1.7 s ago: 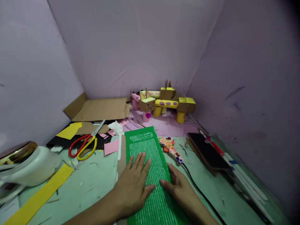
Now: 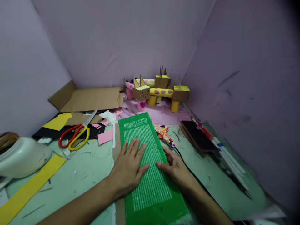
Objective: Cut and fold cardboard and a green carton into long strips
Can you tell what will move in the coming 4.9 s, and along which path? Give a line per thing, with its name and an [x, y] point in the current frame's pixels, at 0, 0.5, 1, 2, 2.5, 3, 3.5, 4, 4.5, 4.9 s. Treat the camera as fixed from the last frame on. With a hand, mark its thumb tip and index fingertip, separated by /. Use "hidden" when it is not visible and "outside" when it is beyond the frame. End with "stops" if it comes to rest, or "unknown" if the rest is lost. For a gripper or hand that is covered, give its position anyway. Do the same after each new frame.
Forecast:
cardboard sheet with green printed side: [145, 166] [108, 161] [97, 146] [102, 144] [111, 150] [121, 156] [132, 164] [148, 169] [142, 170] [137, 164]
colorful patterned glue gun: [164, 135] [164, 135] [161, 133] [163, 113] stops
right hand: [156, 163]/[154, 147] outside/[87, 168] [166, 151]/[168, 144] [163, 117]/[167, 116] [155, 124]/[157, 116] [128, 130]/[130, 129] [149, 156]/[146, 148] [159, 152]/[155, 145] [157, 155]/[152, 148] [161, 147]/[159, 150]

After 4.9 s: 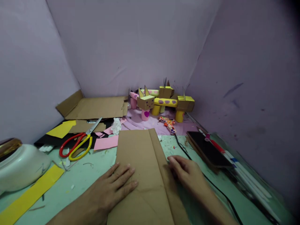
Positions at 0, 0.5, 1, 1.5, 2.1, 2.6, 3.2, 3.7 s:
cardboard sheet with green printed side: [142, 180] [142, 182] [143, 185] [166, 187] [146, 171] [150, 188] [152, 186] [152, 183]
left hand: [119, 203]/[138, 184] [121, 205]/[138, 185] [122, 204]/[136, 181] [135, 195]/[140, 171] [141, 214]/[155, 192] [119, 215]/[144, 190] [139, 206]/[156, 192] [139, 196]/[155, 194]
right hand: [168, 160]/[166, 163] [177, 183]/[160, 175] [177, 181]/[160, 175] [230, 196]/[213, 178] [183, 222]/[163, 203] [187, 223]/[166, 202] [160, 207]/[153, 187] [161, 199]/[152, 187]

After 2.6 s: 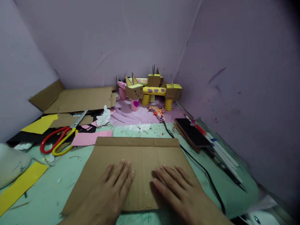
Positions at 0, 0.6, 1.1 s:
left hand: [109, 198]/[133, 175] [128, 188]/[144, 174] [128, 180]/[143, 177]
right hand: [171, 196]/[152, 181] [148, 186]/[141, 171] [148, 180]/[141, 171]

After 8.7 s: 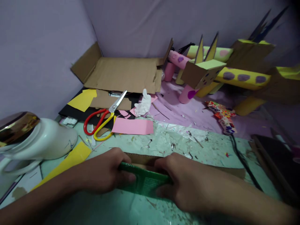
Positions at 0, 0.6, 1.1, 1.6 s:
cardboard sheet with green printed side: [155, 181] [159, 189] [153, 196] [165, 204]
left hand: [131, 175]/[126, 181] [133, 167]/[115, 171] [129, 180]/[125, 170] [136, 183]/[135, 174]
right hand: [164, 194]/[157, 187] [158, 183]/[157, 170] [166, 214]/[159, 187] unknown

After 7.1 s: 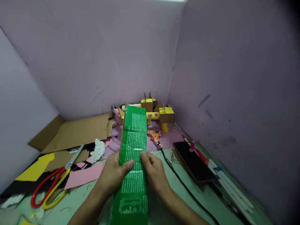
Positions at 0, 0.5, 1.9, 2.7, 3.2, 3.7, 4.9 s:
cardboard sheet with green printed side: [133, 162] [140, 158] [154, 160] [150, 169] [130, 153] [120, 162] [139, 177]
left hand: [137, 160]/[136, 155] [143, 166]/[143, 160] [154, 169]/[156, 170] [150, 197]/[150, 194] [130, 173]/[132, 170] [121, 161]/[125, 161] [136, 151]/[136, 157]
right hand: [142, 151]/[140, 163] [148, 146]/[147, 156] [165, 135]/[153, 139] [156, 143]/[153, 143] [128, 169]/[128, 174] [119, 185]/[118, 187] [137, 155]/[136, 157]

